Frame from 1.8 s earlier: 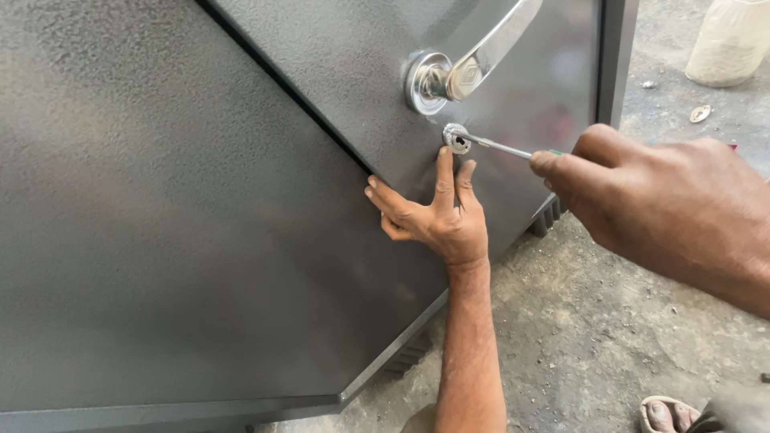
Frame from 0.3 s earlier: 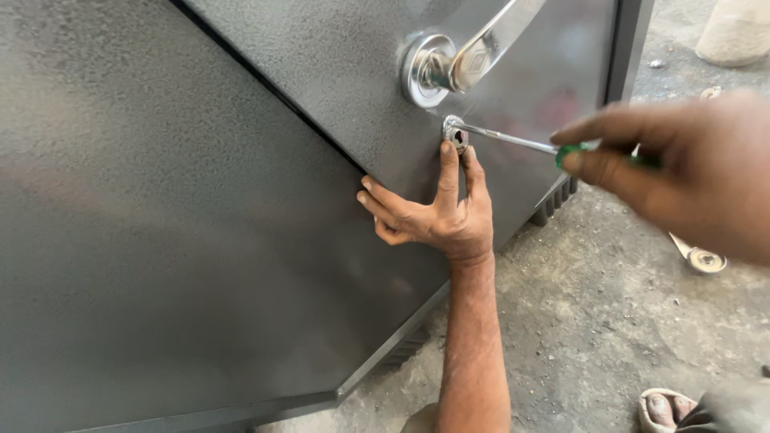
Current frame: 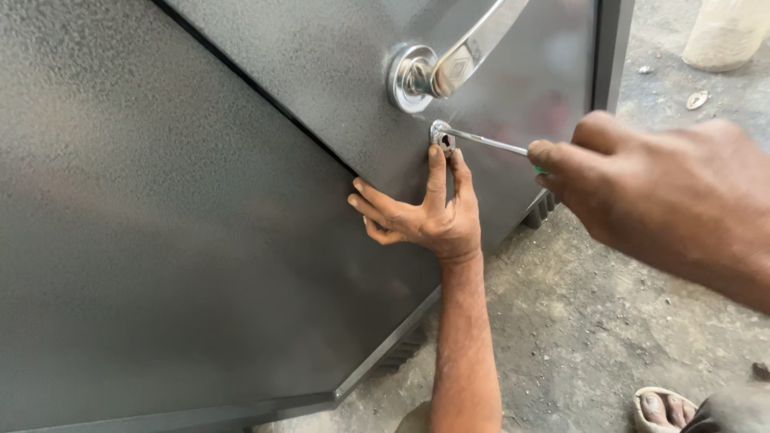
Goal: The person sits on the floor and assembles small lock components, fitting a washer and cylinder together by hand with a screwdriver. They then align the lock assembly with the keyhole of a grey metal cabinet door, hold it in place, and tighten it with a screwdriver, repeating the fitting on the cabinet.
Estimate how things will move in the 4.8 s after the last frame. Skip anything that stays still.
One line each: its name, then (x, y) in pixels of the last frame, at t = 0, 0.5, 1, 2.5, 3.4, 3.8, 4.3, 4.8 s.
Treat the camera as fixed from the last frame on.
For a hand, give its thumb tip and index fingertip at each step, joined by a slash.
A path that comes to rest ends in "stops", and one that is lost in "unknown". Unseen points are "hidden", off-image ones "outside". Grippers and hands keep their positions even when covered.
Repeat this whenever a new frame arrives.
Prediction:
green-handled screwdriver: (526, 153) (528, 147) (530, 140) (595, 380) (634, 359) stops
grey metal cabinet door: (451, 108) (448, 109) (461, 105) (450, 131) (450, 131) (450, 131) (443, 124) (444, 123)
small silver screw: hidden hidden hidden hidden (484, 218) (418, 172) (414, 166) (423, 164)
left hand: (457, 156)/(435, 145) (447, 148)/(425, 139) (462, 147)/(440, 138) (432, 210)/(408, 205) (479, 219)/(481, 208) (391, 204)/(335, 203) (399, 170)/(321, 182) (412, 166)/(330, 181)
right hand: (542, 187)/(545, 152) (552, 165)/(526, 140) (562, 159)/(537, 123) (612, 392)/(615, 381) (498, 224)/(493, 215) (428, 181)/(426, 172) (426, 171)/(424, 163) (428, 165)/(426, 155)

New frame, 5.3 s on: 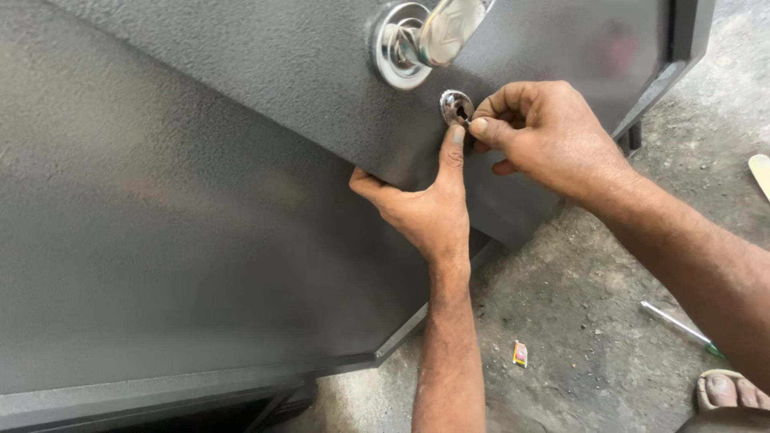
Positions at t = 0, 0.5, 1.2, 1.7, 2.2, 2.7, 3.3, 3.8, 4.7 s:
grey metal cabinet door: (472, 84) (475, 81) (476, 76) (477, 73) stops
left hand: (455, 131)/(379, 145) (452, 132)/(413, 124) (465, 120)/(411, 113) (463, 117)/(411, 111) (470, 116)/(414, 110) (474, 119)/(414, 108) (475, 121)/(415, 110) (471, 126)/(412, 115) (476, 119)/(410, 109)
right hand: (476, 126)/(476, 127) (475, 120)/(475, 124) (489, 121)/(490, 111) (490, 127)/(496, 110) (498, 114)/(496, 104) (499, 116)/(501, 112) (495, 121)/(504, 112) (492, 113)/(500, 110) (494, 104)/(495, 118)

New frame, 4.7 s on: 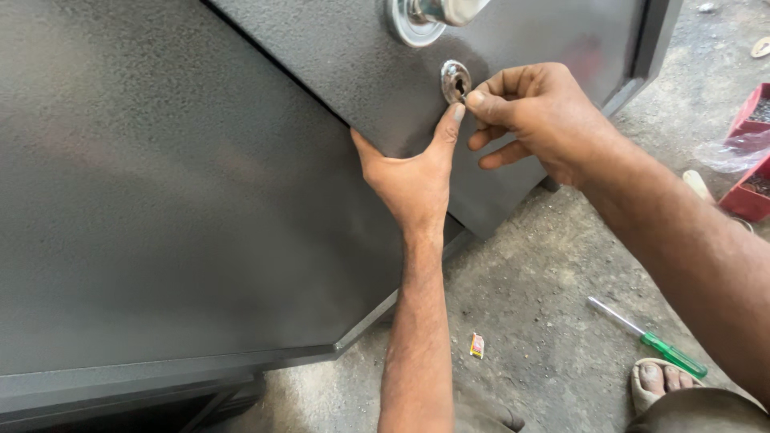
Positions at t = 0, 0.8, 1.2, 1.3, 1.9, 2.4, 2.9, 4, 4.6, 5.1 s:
green-handled screwdriver: (645, 336) (645, 336) (645, 336) (645, 336) (622, 342) (629, 164) (590, 93) (590, 92) (597, 84) (582, 90)
grey metal cabinet door: (472, 58) (459, 70) (457, 72) (457, 72) (465, 71) (476, 62) (481, 58) (492, 54) (496, 50) (487, 52)
left hand: (455, 111)/(388, 95) (441, 118)/(344, 116) (441, 119)/(349, 114) (441, 117)/(350, 114) (449, 118)/(363, 120) (459, 114)/(372, 116) (466, 114)/(380, 114) (477, 110)/(393, 111) (477, 107)/(396, 108) (466, 112)/(389, 108)
right hand: (471, 98)/(470, 113) (454, 109)/(471, 111) (450, 110)/(458, 115) (463, 111)/(465, 118) (627, 356)/(631, 339) (637, 207)/(636, 170) (605, 127)/(602, 92) (628, 115)/(643, 76) (660, 110)/(617, 69) (639, 112)/(604, 80)

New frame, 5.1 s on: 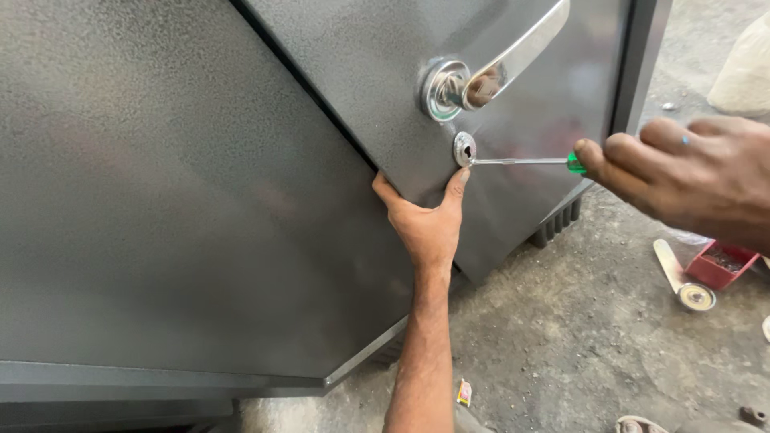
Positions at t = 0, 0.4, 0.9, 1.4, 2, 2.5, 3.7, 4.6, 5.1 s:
green-handled screwdriver: (565, 161) (566, 163) (581, 159) (597, 164) (604, 171) (598, 187) (560, 202) (546, 351) (540, 384)
left hand: (466, 170)/(398, 160) (467, 167)/(400, 159) (476, 169)/(412, 153) (488, 164)/(424, 148) (494, 160)/(426, 144) (494, 160)/(424, 143) (474, 181)/(383, 173) (402, 184)/(410, 152) (388, 184)/(401, 151)
right hand: (615, 185)/(585, 156) (604, 186)/(584, 147) (627, 178)/(596, 154) (633, 195)/(609, 154) (634, 189)/(623, 171) (624, 193)/(607, 180) (569, 222)/(568, 200) (541, 359)/(544, 356) (538, 395)/(540, 387)

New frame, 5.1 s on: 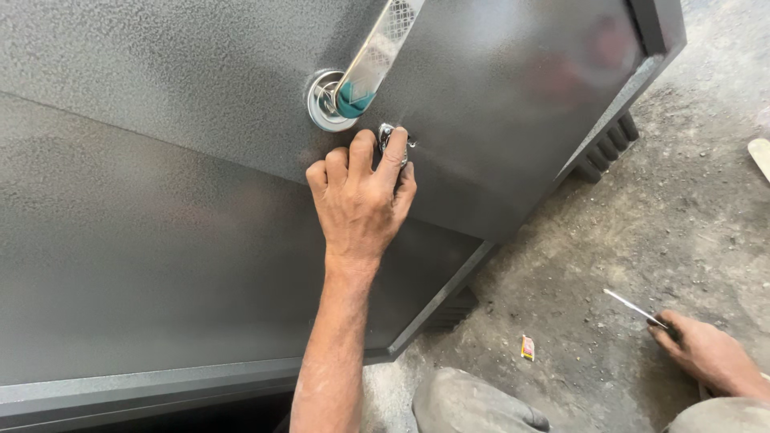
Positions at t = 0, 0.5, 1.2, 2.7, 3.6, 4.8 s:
green-handled screwdriver: (656, 321) (662, 320) hidden (709, 292) (743, 268) (577, 150)
left hand: (401, 162)/(399, 129) (400, 155)/(401, 122) (388, 150)/(405, 123) (457, 169)/(444, 152) (494, 121)/(515, 98) (522, 114)/(521, 88)
right hand: (653, 333)/(656, 325) (658, 329)/(663, 319) (489, 194)/(485, 177) (582, 215)/(593, 204) outside (638, 153)/(624, 123)

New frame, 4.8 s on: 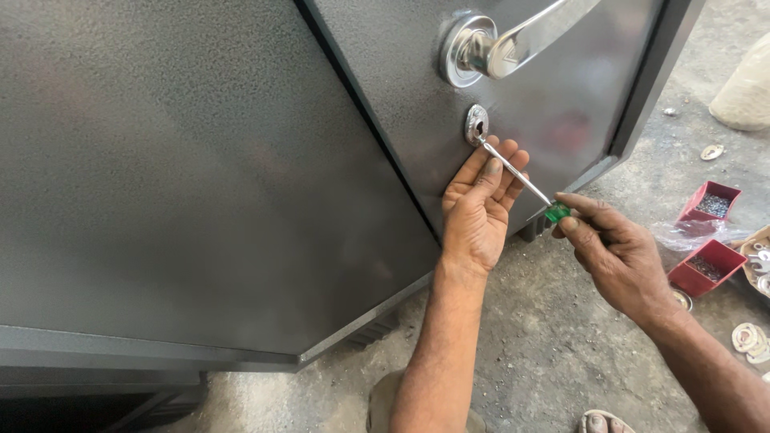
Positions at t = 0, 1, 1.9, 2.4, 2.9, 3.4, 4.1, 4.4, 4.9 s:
green-handled screwdriver: (550, 206) (567, 207) (562, 214) (632, 331) (611, 350) (611, 350) (611, 350) hidden hidden
small silver screw: (481, 140) (481, 140) (485, 140) (488, 141) (473, 142) (462, 140) (443, 149) (443, 144) (441, 152)
left hand: (495, 162)/(498, 140) (506, 155)/(514, 142) (486, 148)/(502, 141) (487, 145)/(508, 144) (459, 179)/(475, 180) (457, 150)/(460, 110) (445, 156)/(443, 116) (445, 156)/(433, 118) (446, 159)/(432, 122)
right hand: (567, 227)/(559, 201) (588, 245)/(596, 208) (598, 254)/(600, 223) (638, 355)/(645, 335) (530, 201)/(534, 184) (466, 147)/(469, 139) (454, 156)/(457, 150) (455, 149)/(452, 142) (454, 155)/(457, 154)

